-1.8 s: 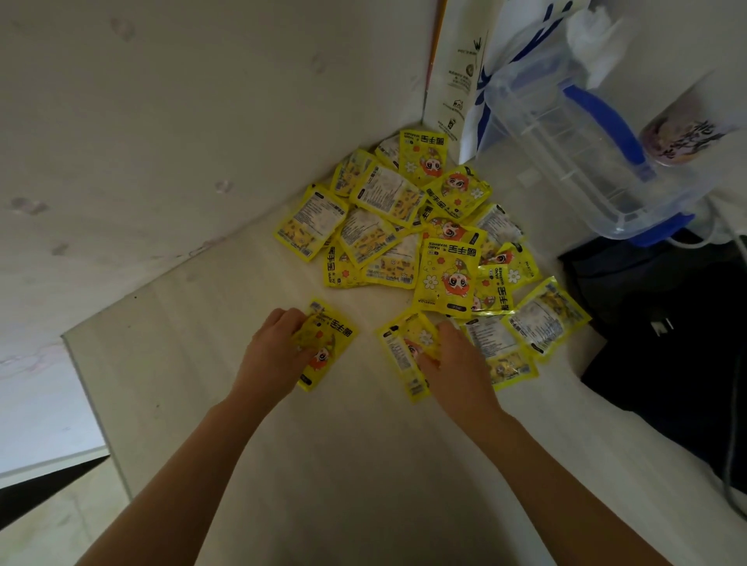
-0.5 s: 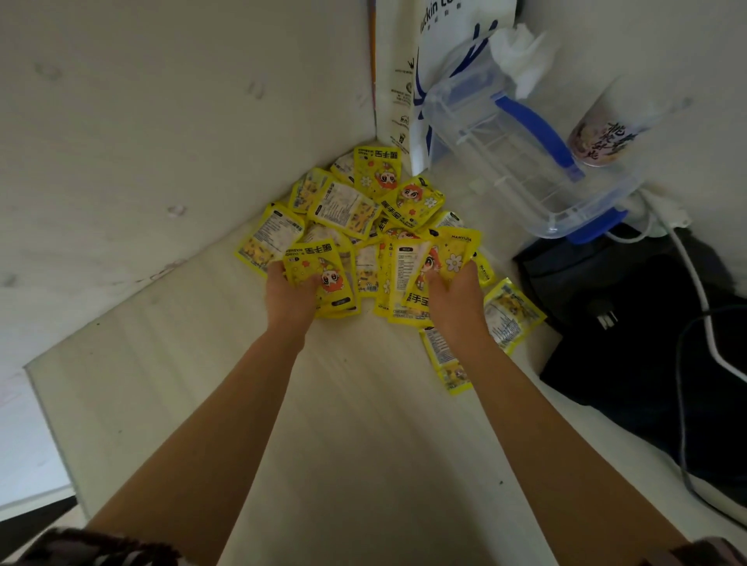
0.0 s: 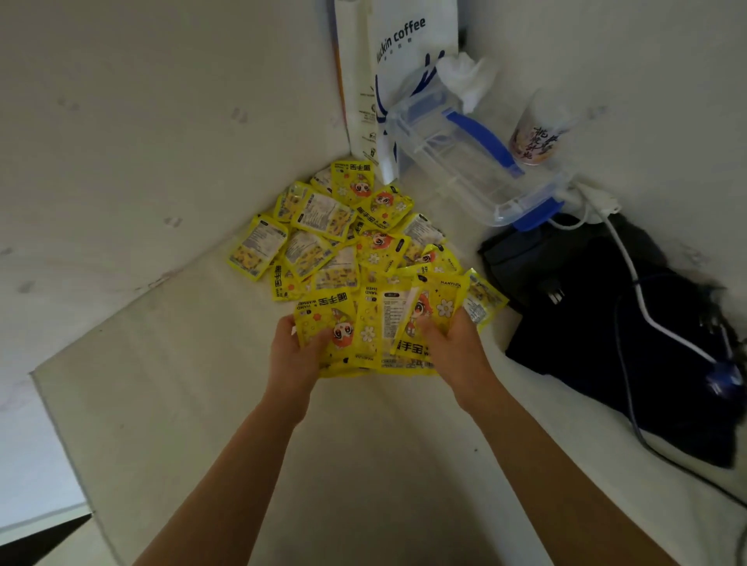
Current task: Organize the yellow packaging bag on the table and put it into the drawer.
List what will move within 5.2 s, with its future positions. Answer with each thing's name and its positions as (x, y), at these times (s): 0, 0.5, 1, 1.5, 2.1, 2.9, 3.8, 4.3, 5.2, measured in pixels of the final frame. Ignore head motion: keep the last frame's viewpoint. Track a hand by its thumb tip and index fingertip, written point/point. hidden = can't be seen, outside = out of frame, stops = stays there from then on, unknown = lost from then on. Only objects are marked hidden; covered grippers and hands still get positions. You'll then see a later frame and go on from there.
bunch of yellow packets: (329, 333) (327, 441) outside outside outside outside outside outside outside
bunch of yellow packets: (411, 321) (419, 462) outside outside outside outside outside outside outside
left hand: (331, 330)/(318, 319) (330, 445)/(321, 425) outside outside outside outside outside outside outside
right hand: (420, 312)/(427, 302) (436, 458)/(439, 453) outside outside outside outside outside outside outside

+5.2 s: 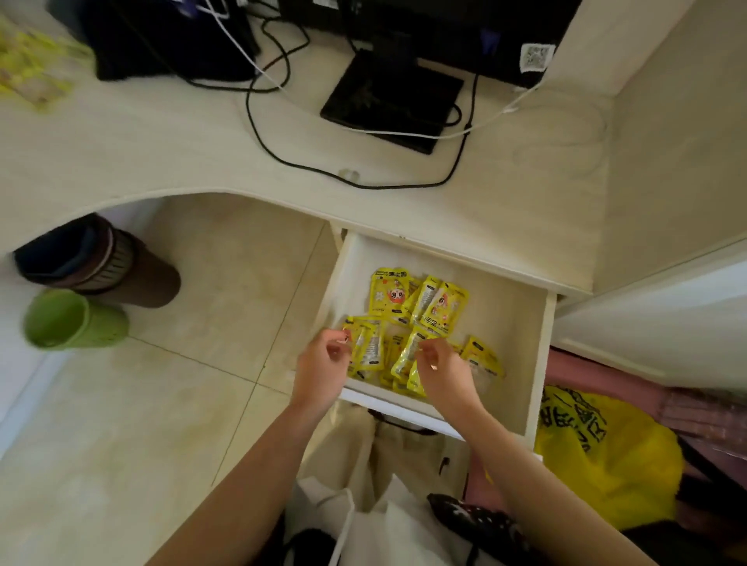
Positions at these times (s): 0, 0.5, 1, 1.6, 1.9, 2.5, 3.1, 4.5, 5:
bunch of yellow packets: hidden hidden hidden hidden hidden outside outside outside (11, 71)
left hand: (347, 348)/(349, 340) (216, 377)/(222, 368) (36, 351)/(44, 343) outside outside outside outside outside outside
right hand: (422, 349)/(420, 342) (287, 345)/(285, 339) (101, 307)/(106, 298) (36, 182)/(40, 181) (4, 125)/(8, 127) outside outside outside/(2, 50) (8, 96)/(23, 81)

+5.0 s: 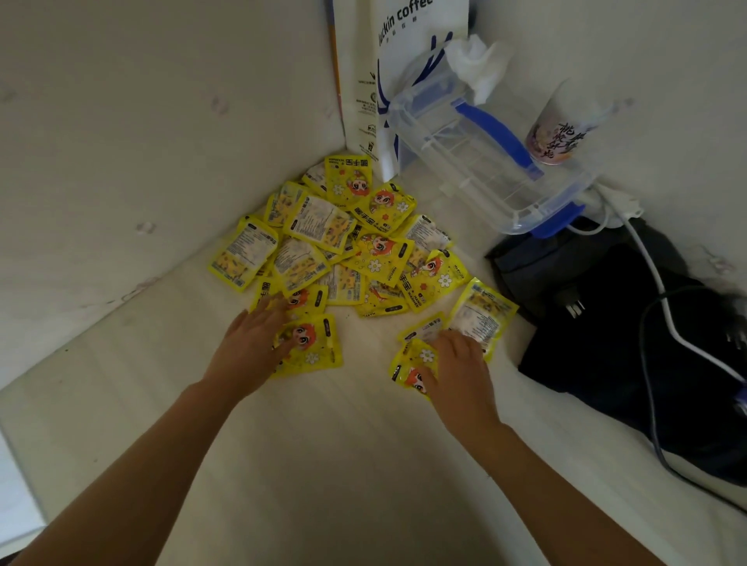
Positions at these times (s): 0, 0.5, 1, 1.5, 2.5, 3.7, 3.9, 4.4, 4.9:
bunch of yellow packets: (301, 335) (312, 372) (322, 392) (324, 399) (349, 395) (376, 429) (358, 466) outside outside
bunch of yellow packets: (444, 344) (437, 363) (422, 377) (425, 371) (447, 378) (462, 456) (468, 506) outside outside
left hand: (294, 337)/(292, 310) (306, 373)/(283, 332) (316, 391)/(298, 345) (323, 395)/(307, 359) (344, 388)/(329, 384) (371, 429)/(370, 433) (349, 464)/(346, 457) outside outside
right hand: (418, 365)/(434, 337) (418, 409)/(438, 381) (408, 429)/(419, 400) (414, 366)/(430, 347) (453, 355)/(467, 352) (469, 430)/(468, 421) (484, 479)/(483, 464) outside outside

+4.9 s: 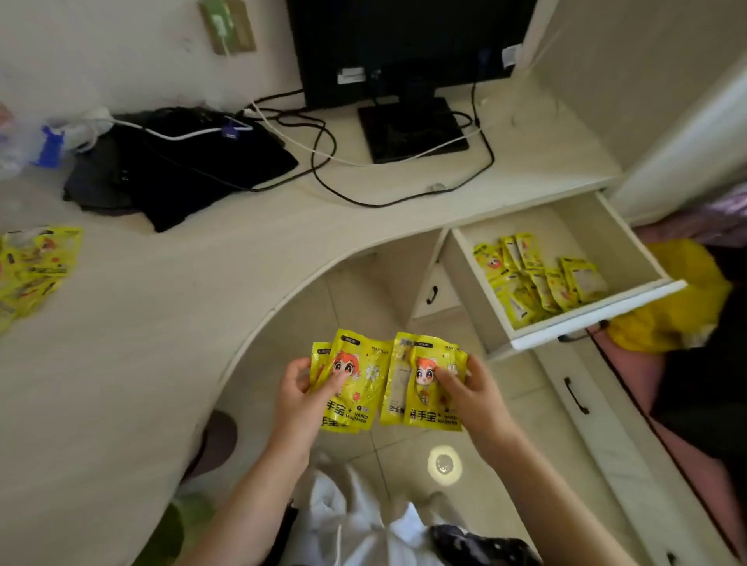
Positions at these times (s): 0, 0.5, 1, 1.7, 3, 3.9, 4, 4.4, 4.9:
bunch of yellow packets: (351, 379) (538, 422) (575, 327) (563, 263) (536, 251) (536, 251) (536, 251) (536, 251) hidden
bunch of yellow packets: (425, 380) (608, 449) (637, 360) (618, 270) (567, 243) (569, 245) (569, 245) (569, 245) hidden
left hand: (347, 374)/(325, 362) (536, 414)/(512, 393) (579, 320)/(558, 305) (560, 251)/(540, 253) (524, 259)/(512, 255) (543, 323)/(531, 313) (528, 344)/(514, 333) (436, 446)/(419, 435) (299, 472)/(279, 465)
right hand: (435, 369)/(438, 364) (641, 441)/(645, 436) (667, 343)/(676, 336) (639, 246)/(645, 242) (595, 239)/(592, 235) (574, 283)/(554, 278) (556, 298)/(538, 292) (467, 357)/(451, 351) (331, 373)/(313, 364)

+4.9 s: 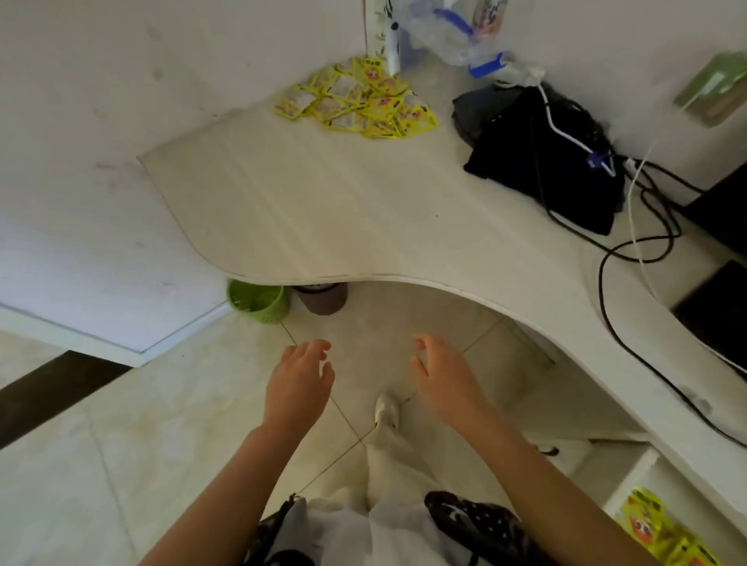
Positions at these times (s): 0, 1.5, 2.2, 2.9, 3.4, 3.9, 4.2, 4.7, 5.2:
bunch of yellow packets: hidden (293, 79) (302, 87) (295, 115) (301, 70) (299, 79) (288, 88) (291, 82) (327, 88)
bunch of yellow packets: hidden hidden hidden hidden hidden (341, 87) (344, 93) (350, 93) (404, 96)
left hand: (328, 360)/(328, 342) (293, 127)/(296, 99) (297, 125)/(298, 108) (278, 142)/(283, 136) (296, 71)/(295, 73) (322, 105)/(305, 90) (298, 114)/(296, 92) (284, 105)/(285, 94) (320, 109)/(327, 88)
right hand: (414, 352)/(415, 333) (364, 121)/(365, 99) (365, 121)/(373, 108) (368, 123)/(363, 112) (354, 72)/(342, 53) (333, 105)/(346, 86) (348, 114)/(347, 89) (363, 105)/(353, 82) (409, 110)/(406, 89)

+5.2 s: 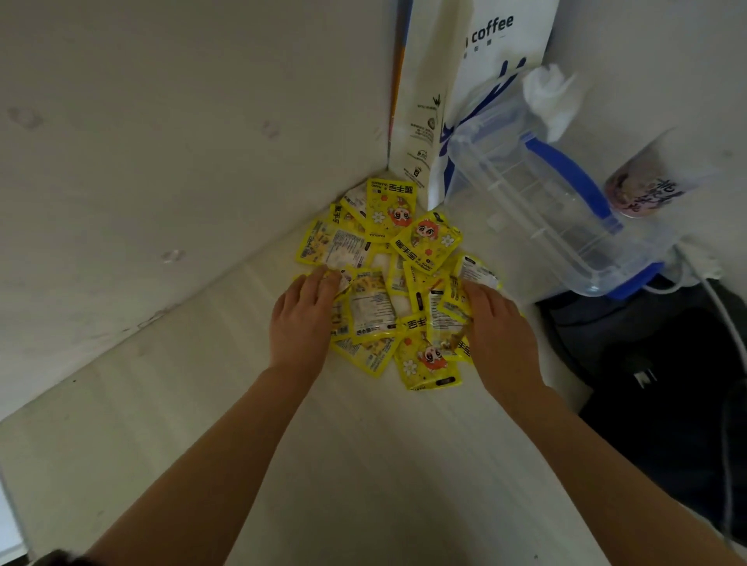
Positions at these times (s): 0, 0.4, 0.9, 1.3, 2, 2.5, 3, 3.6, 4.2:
bunch of yellow packets: (333, 298) (323, 298) (320, 298) (324, 299) (309, 509) outside outside hidden hidden
bunch of yellow packets: (469, 298) (476, 317) (478, 316) (478, 315) (463, 481) outside outside outside hidden
left hand: (320, 314)/(330, 274) (351, 342)/(333, 285) (319, 334)/(329, 283) (325, 315)/(314, 275) (301, 486)/(315, 488) outside outside outside unknown
right hand: (477, 326)/(473, 287) (440, 360)/(472, 313) (480, 358)/(473, 317) (492, 344)/(485, 297) (472, 493)/(474, 459) outside outside unknown

